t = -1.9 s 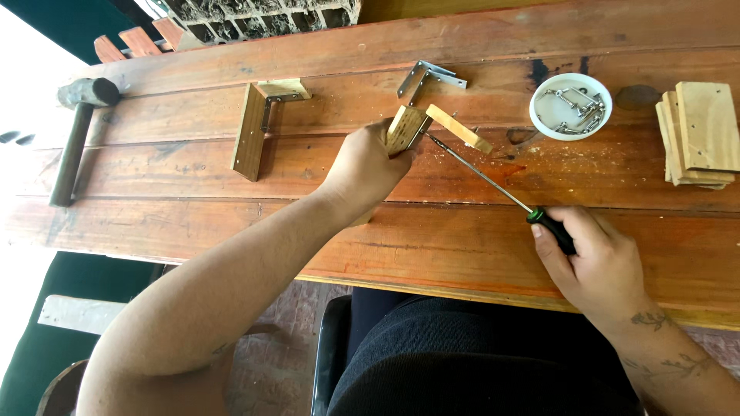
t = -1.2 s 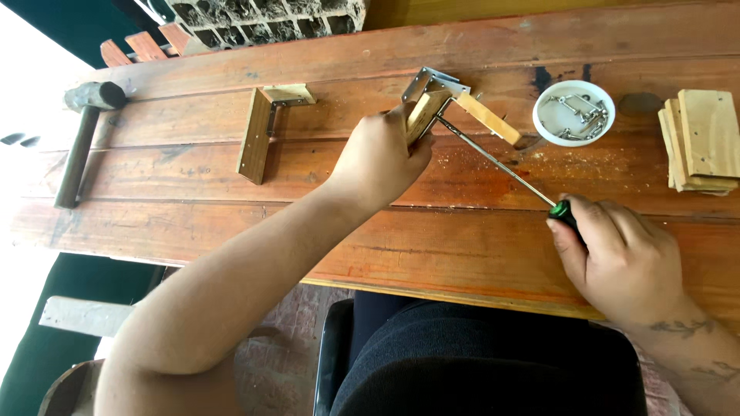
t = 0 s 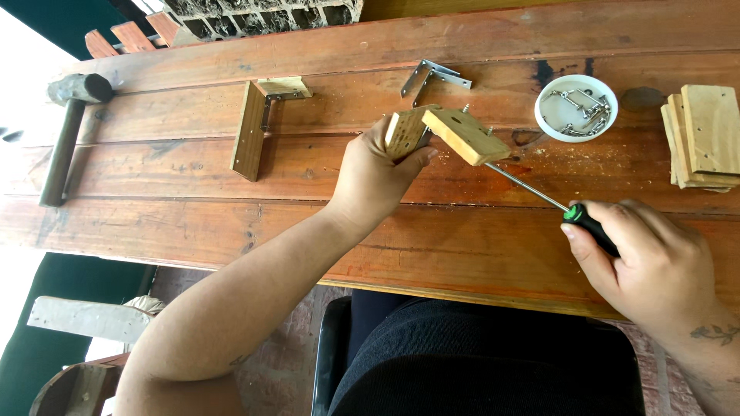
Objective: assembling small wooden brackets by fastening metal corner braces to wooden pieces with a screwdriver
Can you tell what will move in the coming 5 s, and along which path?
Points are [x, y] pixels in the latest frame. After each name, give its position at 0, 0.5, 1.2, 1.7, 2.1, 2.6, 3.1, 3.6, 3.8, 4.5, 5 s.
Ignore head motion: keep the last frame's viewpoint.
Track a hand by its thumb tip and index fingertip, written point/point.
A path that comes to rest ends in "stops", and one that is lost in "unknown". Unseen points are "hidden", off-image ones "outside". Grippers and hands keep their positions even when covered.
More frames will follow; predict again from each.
screwdriver with black and green handle: [550, 200] [529, 190] [523, 189] [527, 175] [506, 175] [516, 172] [515, 170] [510, 183] [513, 180] [509, 168] [509, 168]
two wooden pieces joined by a metal corner brace: [410, 136] [411, 115] [406, 131] [399, 118] [389, 116] [393, 122] [396, 116] [396, 119] [397, 118] [408, 129] [413, 143]
left hand: [430, 151]/[425, 132] [414, 133]/[400, 125] [411, 141]/[397, 139] [408, 131]/[392, 117] [399, 132]/[382, 118] [399, 134]/[385, 124] [399, 131]/[387, 129] [396, 133]/[385, 133] [394, 135]/[393, 134] [417, 136]/[426, 130] [427, 144]/[434, 159]
right hand: [574, 225]/[587, 211] [543, 214]/[562, 203] [547, 212]/[542, 210] [545, 192]/[564, 176] [519, 202]/[534, 185] [541, 201]/[540, 190] [533, 192]/[547, 179] [528, 197]/[523, 215] [535, 192]/[522, 209] [490, 167]/[501, 98] [478, 138]/[494, 122]

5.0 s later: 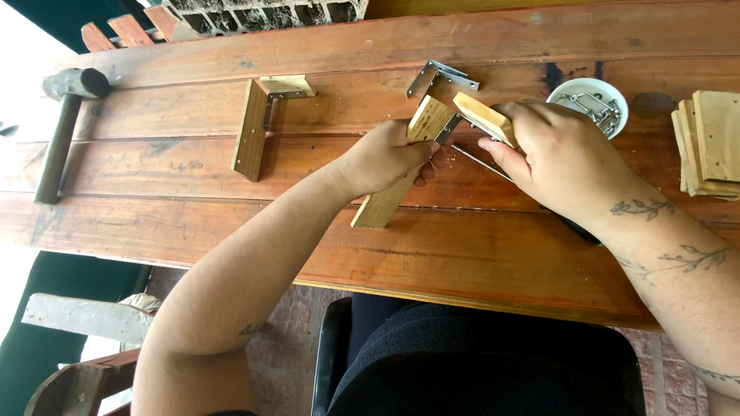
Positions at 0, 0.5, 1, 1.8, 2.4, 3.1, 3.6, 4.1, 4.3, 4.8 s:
two wooden pieces joined by a metal corner brace: [419, 144] [422, 142] [431, 166] [441, 175] [425, 148] [434, 157] [466, 179] [465, 180] stops
left hand: [433, 146]/[440, 161] [434, 144]/[449, 150] [452, 171]/[466, 173] [461, 181]/[474, 187] [400, 118]/[449, 140] [429, 139]/[466, 145] [436, 139]/[497, 178] [441, 140]/[497, 186] [442, 140]/[497, 188] [437, 142]/[499, 182]
right hand: [486, 141]/[502, 125] [490, 140]/[505, 122] [501, 159]/[519, 152] [513, 162]/[523, 149] [512, 378]/[543, 371] [553, 102]/[532, 69] [558, 95]/[490, 120] [533, 108]/[495, 119] [529, 108]/[496, 120] [472, 128]/[459, 112]

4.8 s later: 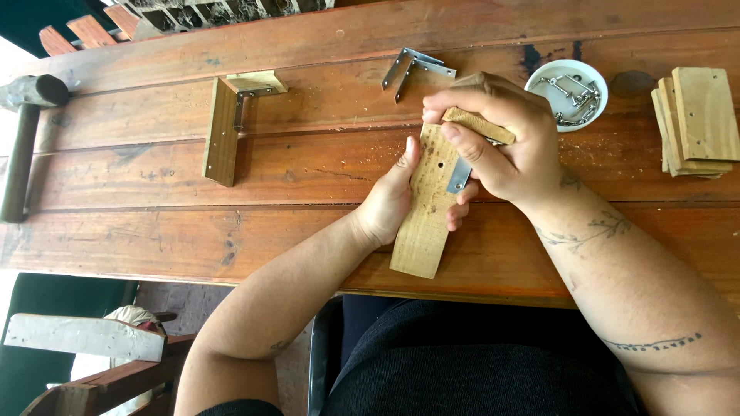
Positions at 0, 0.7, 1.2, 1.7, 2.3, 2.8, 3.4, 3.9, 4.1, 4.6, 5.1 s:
two wooden pieces joined by a metal corner brace: [437, 180] [434, 180] [405, 151] [413, 141] [389, 129] [409, 148] [454, 141] [442, 143] [445, 148] stops
left hand: [411, 137]/[477, 175] [410, 134]/[475, 177] [362, 124]/[433, 136] [397, 115]/[445, 114] [358, 88]/[422, 100] [380, 104]/[438, 122] [428, 96]/[483, 114] [410, 99]/[470, 113] [414, 103]/[473, 121] stops
right hand: [444, 121]/[429, 105] [439, 124]/[427, 116] [574, 77]/[572, 65] [562, 102]/[563, 85] [569, 99]/[564, 83] [567, 89]/[568, 84] [562, 83]/[562, 74] [484, 138]/[479, 137] [479, 139]/[472, 139] [482, 141]/[469, 136] [483, 139]/[478, 142]

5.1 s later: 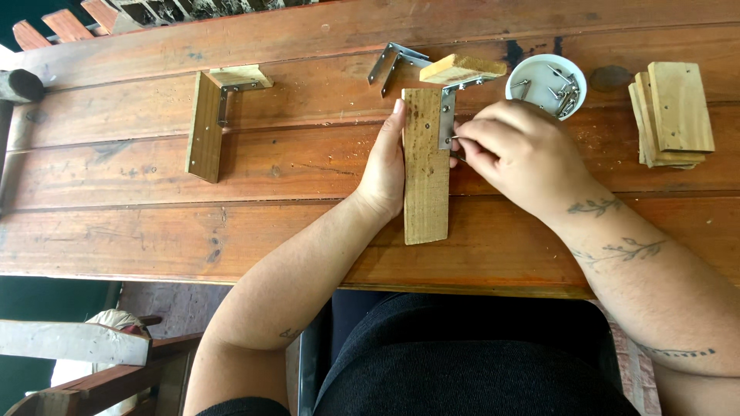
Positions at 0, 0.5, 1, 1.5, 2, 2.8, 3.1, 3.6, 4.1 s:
two wooden pieces joined by a metal corner brace: [430, 143] [433, 148] [428, 147] [432, 150] [437, 140] [425, 147] [430, 151] [427, 149] [411, 174]
small silver screw: [454, 139] [449, 141] [443, 144] hidden hidden [443, 149] [444, 149] hidden hidden
left hand: [401, 99]/[456, 117] [409, 99]/[455, 120] [405, 103]/[448, 122] [413, 108]/[436, 104] [432, 112]/[443, 114] [419, 95]/[432, 90] [421, 113]/[436, 103] [417, 106]/[429, 95] [407, 154]/[395, 122]
right hand: [468, 133]/[463, 136] [458, 144]/[455, 148] [457, 143]/[460, 143] [461, 146]/[468, 148] [447, 144]/[450, 152] [445, 152]/[466, 153] [449, 153]/[463, 173] [439, 141]/[454, 171] [432, 163]/[431, 155]

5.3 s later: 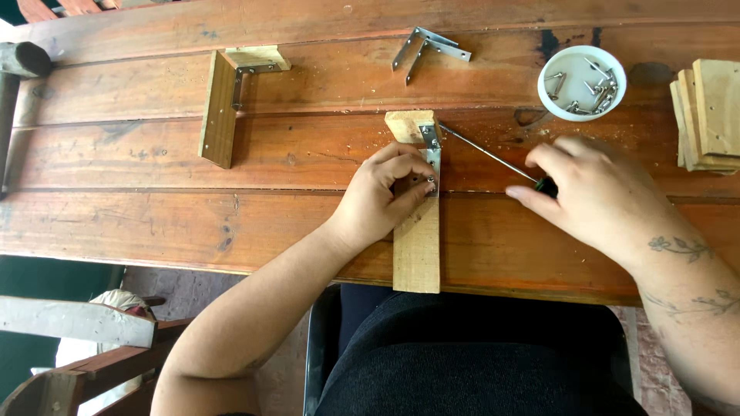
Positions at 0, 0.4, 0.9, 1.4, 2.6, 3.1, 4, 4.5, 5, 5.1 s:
screwdriver with black and green handle: [530, 178] [552, 168] [513, 131] [520, 146] [514, 128] [485, 141] [515, 128] [534, 133] [522, 94] [487, 114]
two wooden pieces joined by a metal corner brace: [419, 196] [424, 207] [452, 186] [429, 181] [433, 172] stops
left hand: [431, 185]/[433, 178] [430, 188]/[434, 185] [447, 232]/[451, 235] [408, 213]/[412, 211] [423, 182]/[433, 180] [421, 181]/[431, 182] [420, 181]/[438, 181] [423, 187]/[431, 181] stops
right hand: [510, 196]/[528, 161] [567, 194]/[564, 165] [511, 189]/[496, 145] [497, 206]/[514, 181] [511, 187]/[534, 132] [475, 193]/[485, 133] [498, 190]/[514, 122] [572, 161]/[561, 121] outside [532, 9]/[537, 3]

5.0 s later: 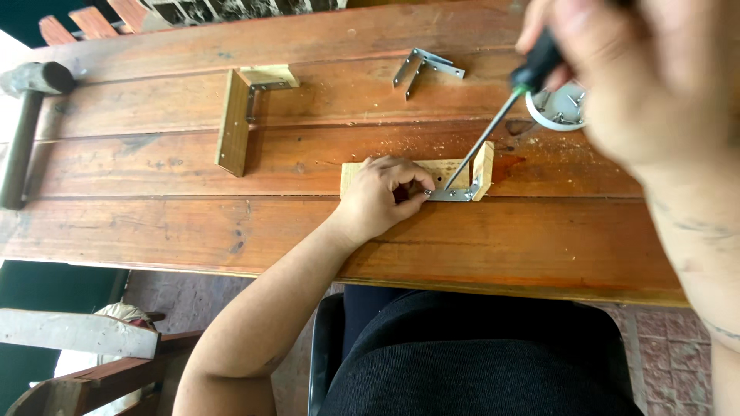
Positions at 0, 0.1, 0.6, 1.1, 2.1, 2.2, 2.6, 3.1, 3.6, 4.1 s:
screwdriver with black and green handle: [509, 104] [479, 120] [447, 135] [417, 135] [454, 141] [453, 141] [453, 139] [460, 141] [456, 149] [462, 166]
left hand: [422, 192]/[429, 189] [422, 194]/[429, 190] [425, 194]/[426, 188] [424, 194]/[428, 192] [433, 192]/[439, 183] [433, 191]/[440, 184] [435, 192]/[438, 186] [439, 196]/[438, 185] [437, 196]/[437, 187] [439, 197]/[442, 197]
right hand: [569, 1]/[544, 22] [511, 33]/[517, 28] [421, 99]/[457, 49] [395, 79]/[376, 46] [458, 123]/[510, 80] [463, 130]/[495, 82] [495, 99]/[496, 89] [489, 89]/[502, 81] [484, 110]/[509, 105] [468, 143]/[507, 141]

